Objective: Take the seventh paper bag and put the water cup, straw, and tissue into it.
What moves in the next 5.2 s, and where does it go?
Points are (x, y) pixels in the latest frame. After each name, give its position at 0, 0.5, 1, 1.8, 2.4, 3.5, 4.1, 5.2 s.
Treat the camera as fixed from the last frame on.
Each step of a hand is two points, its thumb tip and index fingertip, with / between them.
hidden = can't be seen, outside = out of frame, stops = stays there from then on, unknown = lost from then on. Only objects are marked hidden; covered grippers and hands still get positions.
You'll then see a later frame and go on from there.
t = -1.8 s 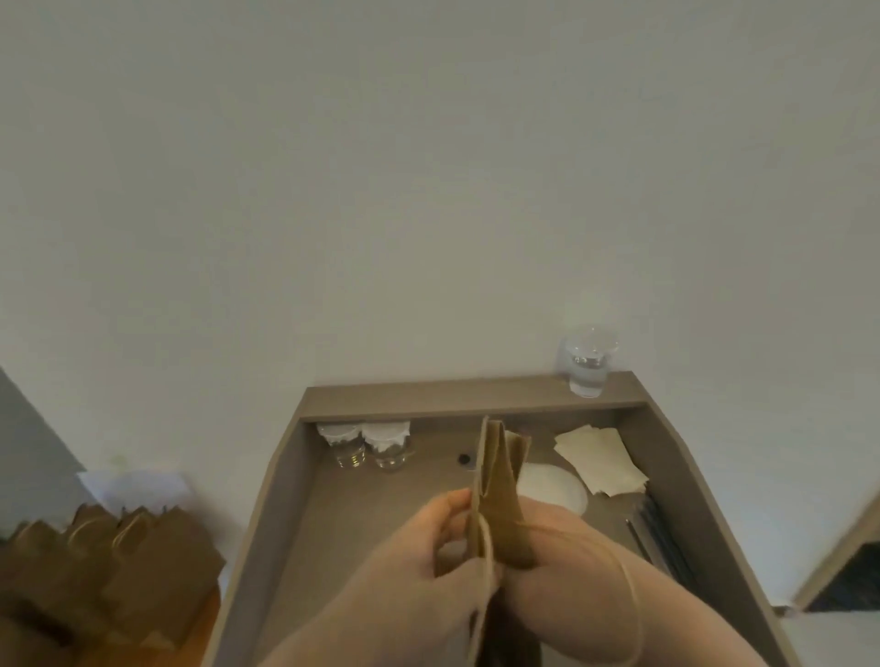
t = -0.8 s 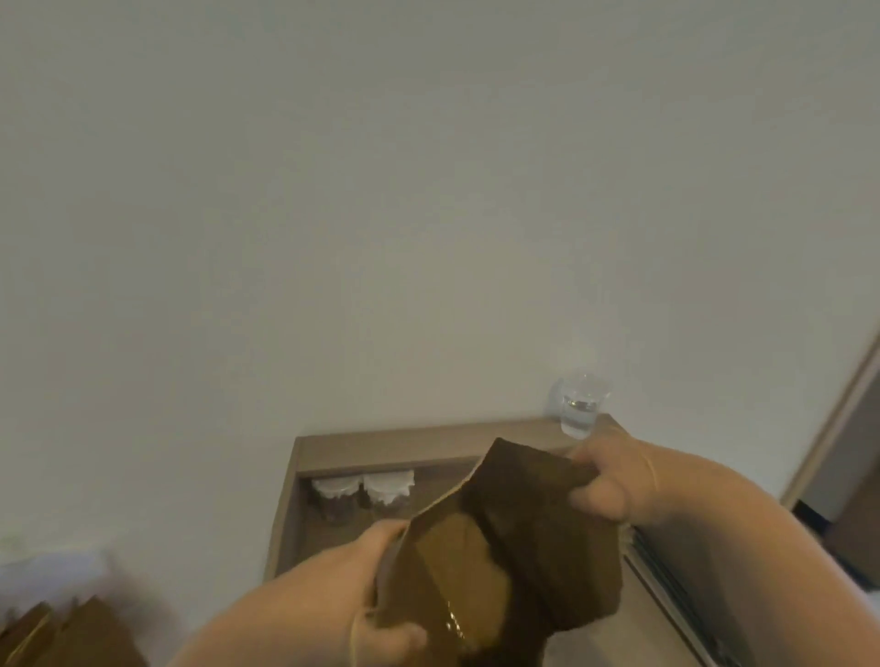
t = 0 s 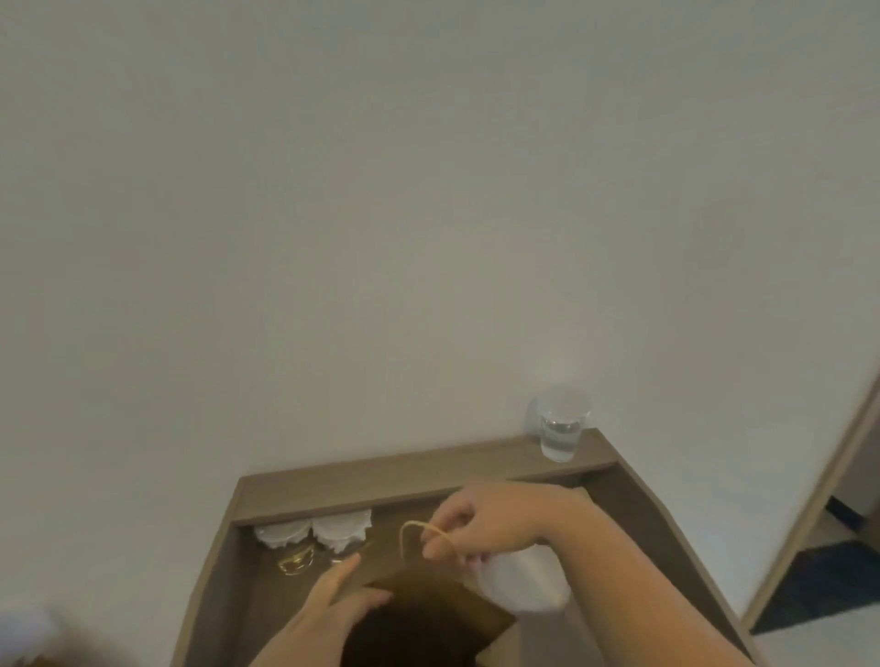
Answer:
brown paper bag: (429, 626) (439, 598) (430, 608) (426, 597) (381, 603) (356, 618) stops
clear plastic water cup: (561, 428) (562, 430) (555, 430) (553, 436) (550, 436) outside outside outside
clear plastic cup lid: (562, 404) (562, 403) (551, 403) (551, 408) (549, 407) (523, 650) stops
left hand: (396, 640)/(409, 576) (450, 647)/(405, 532) (433, 644)/(399, 531) (369, 604)/(402, 529) (307, 595)/(351, 512) outside outside/(524, 651) outside/(524, 644)
right hand: (427, 540)/(426, 544) (529, 407)/(577, 389) (537, 415)/(565, 388) (531, 422)/(558, 392) (539, 425)/(551, 392) outside/(514, 599) outside/(516, 594) outside/(496, 622)

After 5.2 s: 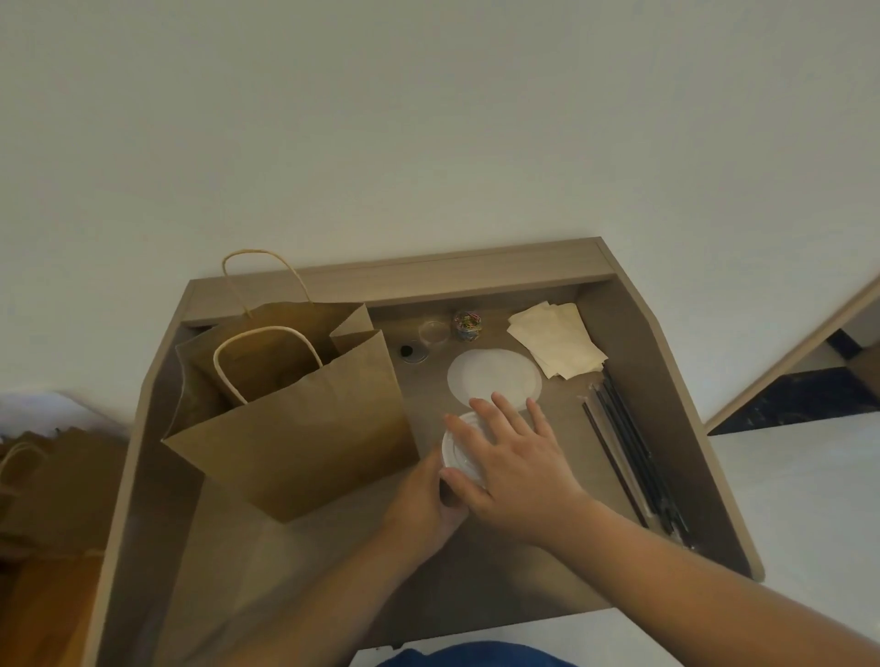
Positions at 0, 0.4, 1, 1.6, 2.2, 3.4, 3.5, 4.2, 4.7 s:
brown paper bag: (291, 410) (291, 410) (291, 410) (291, 410) (291, 410) (291, 410) (291, 410) (300, 409) (300, 428)
clear plastic water cup: (461, 465) (455, 465) (456, 466) (458, 465) (460, 462) (451, 455) (455, 455) (411, 291) (165, 334)
clear plastic cup lid: (472, 447) (465, 449) (468, 448) (471, 451) (468, 451) (462, 447) (466, 447) (431, 257) (165, 299)
left hand: (470, 471)/(474, 437) (478, 476)/(472, 439) (468, 500)/(467, 463) (451, 502)/(455, 471) (430, 490)/(426, 500) (167, 309)/(172, 327) (192, 337)/(189, 345) (241, 389)/(235, 339) (218, 449)/(237, 338)
right hand: (444, 465)/(447, 418) (443, 461)/(434, 415) (432, 468)/(434, 418) (428, 477)/(456, 407) (444, 491)/(457, 419) (414, 457)/(438, 412) (430, 478)/(441, 412) (391, 303)/(392, 215) (148, 347)/(111, 261)

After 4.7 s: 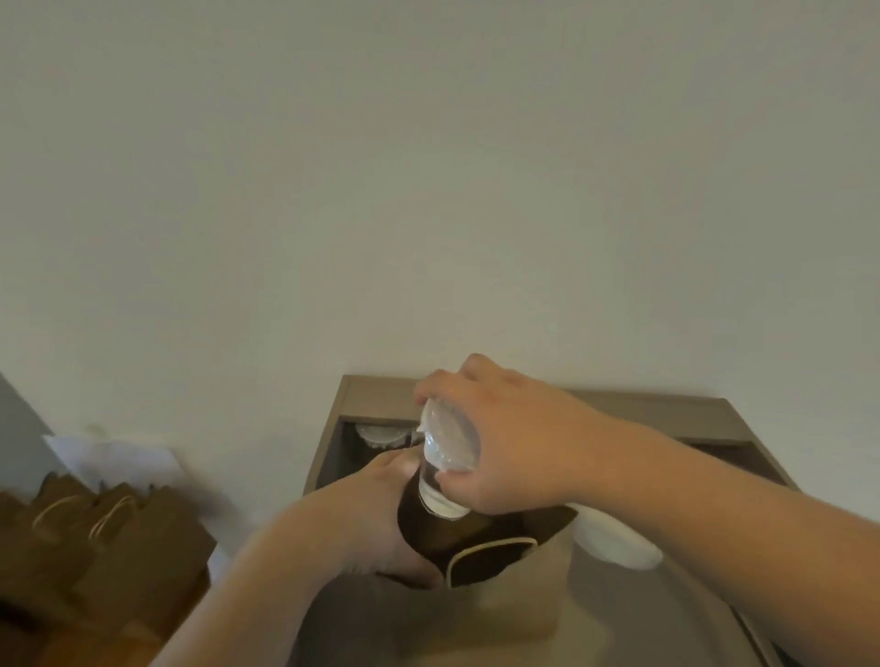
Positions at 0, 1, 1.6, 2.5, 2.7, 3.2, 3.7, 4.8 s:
brown paper bag: (484, 564) (486, 563) (501, 577) (499, 552) (499, 551) (502, 568) (499, 581) (510, 628)
clear plastic water cup: (447, 468) hidden (444, 570) (447, 580) (445, 578) (445, 589) (443, 579) hidden
clear plastic cup lid: (451, 435) hidden (447, 564) (450, 575) (448, 574) (448, 583) (446, 570) hidden
left hand: (454, 586)/(447, 462) (461, 601)/(454, 447) (465, 600)/(461, 453) (459, 583)/(452, 448) (458, 582)/(451, 449) (458, 577)/(453, 467) (460, 575)/(452, 468) (481, 590)/(472, 491)
right hand: (433, 477)/(410, 393) (452, 608)/(427, 534) (449, 621)/(436, 535) (461, 605)/(442, 535) (463, 606)/(443, 534) (469, 631)/(447, 532) (446, 636)/(437, 532) (430, 603)/(436, 526)

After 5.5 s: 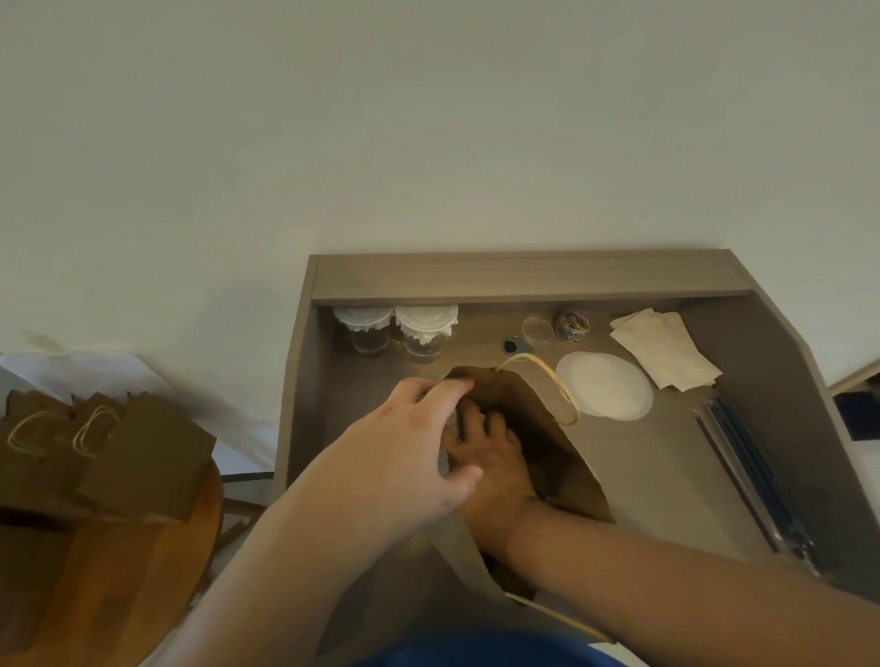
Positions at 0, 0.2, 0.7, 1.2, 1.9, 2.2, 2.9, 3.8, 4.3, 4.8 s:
brown paper bag: (516, 488) (517, 490) (508, 485) (506, 440) (506, 435) (504, 433) (500, 437) (503, 439) (502, 437) (497, 430)
clear plastic water cup: hidden hidden (443, 445) (440, 458) (448, 461) (451, 460) (439, 458) (439, 459) (436, 455) (466, 452)
clear plastic cup lid: hidden hidden (444, 436) (439, 448) (448, 453) (452, 453) (438, 449) (439, 450) (435, 444) (466, 418)
left hand: (490, 459)/(478, 364) (490, 458)/(476, 364) (479, 449)/(469, 368) (462, 416)/(454, 352) (458, 410)/(451, 343) (456, 409)/(451, 346) (458, 404)/(452, 346) (452, 402)/(446, 346) (451, 398)/(444, 349) (434, 382)/(450, 355)
right hand: (436, 471)/(433, 402) (434, 472)/(432, 405) (429, 468)/(427, 408) (436, 483)/(432, 426) (499, 481)/(445, 416) (492, 481)/(445, 413) (452, 483)/(443, 428) (454, 489)/(435, 420) (446, 482)/(429, 407) (453, 463)/(431, 368)

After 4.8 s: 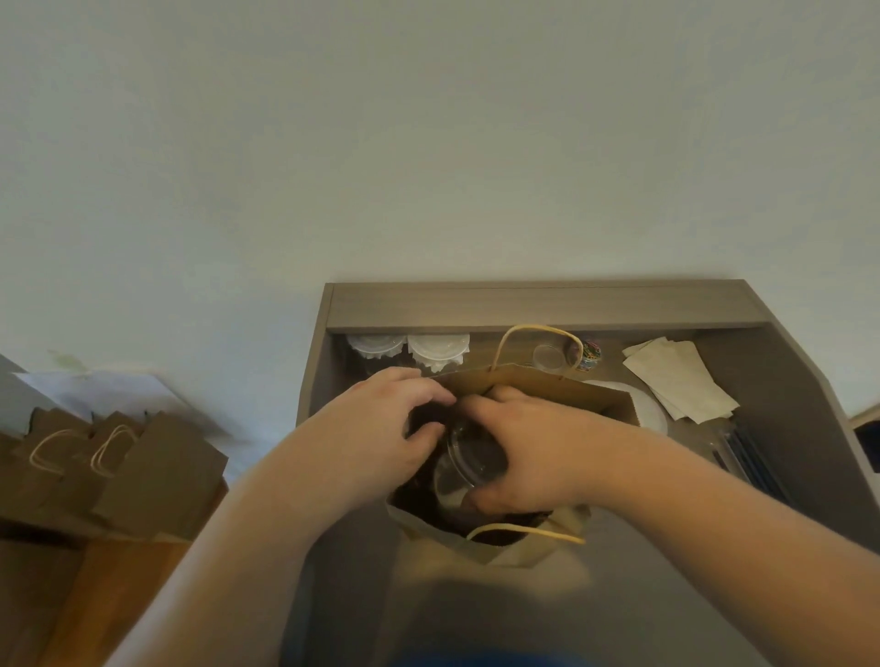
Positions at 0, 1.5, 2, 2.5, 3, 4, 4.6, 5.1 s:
brown paper bag: (509, 468) (525, 494) stops
clear plastic cup lid: (477, 454) (562, 374) (547, 396) (522, 406) (519, 400) (520, 408) (547, 390) (536, 426)
left hand: (445, 419)/(462, 391) (495, 345)/(502, 333) (494, 340)/(506, 332) (493, 331)/(501, 330) (481, 329)/(489, 323) (496, 338)/(498, 307) (526, 399)/(541, 368) (503, 404)/(511, 393)
right hand: (463, 501)/(443, 401) (617, 352)/(604, 343) (614, 322)/(574, 364) (587, 354)/(567, 389) (572, 341)/(540, 384) (578, 344)/(560, 394) (597, 347)/(575, 348) (567, 388)/(552, 377)

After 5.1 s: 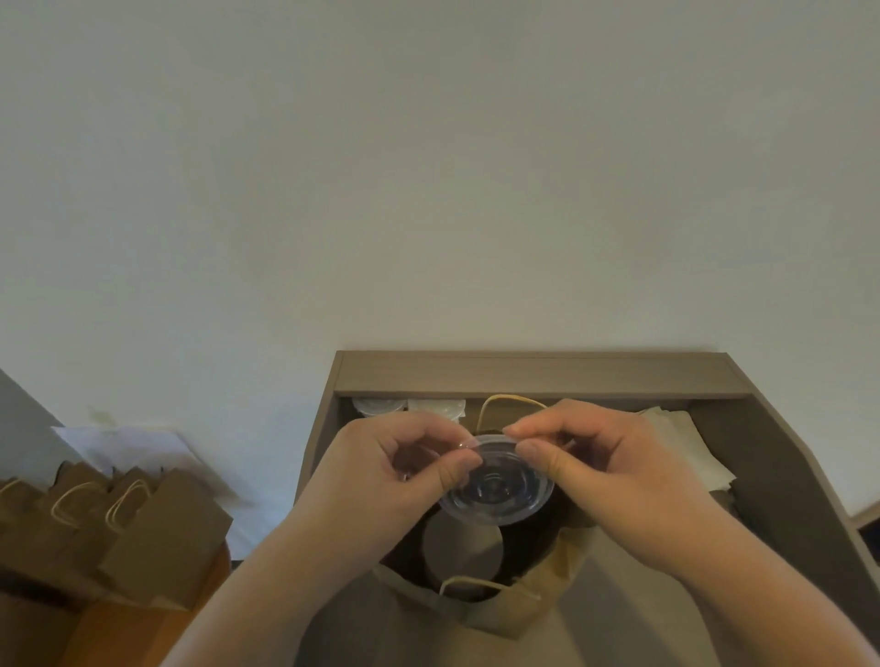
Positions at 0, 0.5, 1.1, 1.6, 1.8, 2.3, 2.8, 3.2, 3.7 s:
clear plastic cup lid: (495, 480) (488, 476) (492, 479) (484, 472) (483, 475) (464, 477) (463, 468) (464, 459) (487, 478)
left hand: (468, 460)/(474, 451) (471, 457)/(475, 444) (479, 448)/(482, 442) (479, 442)/(480, 396) (514, 515)/(499, 399) (527, 541)/(490, 383) (511, 526)/(487, 409) (480, 454)/(492, 437) (464, 439)/(474, 419)
right hand: (522, 447)/(509, 437) (515, 453)/(506, 439) (506, 447)/(505, 448) (500, 459)/(501, 479) (502, 451)/(487, 476) (472, 454)/(467, 469) (483, 422)/(469, 460) (499, 447)/(491, 443) (514, 439)/(514, 453)

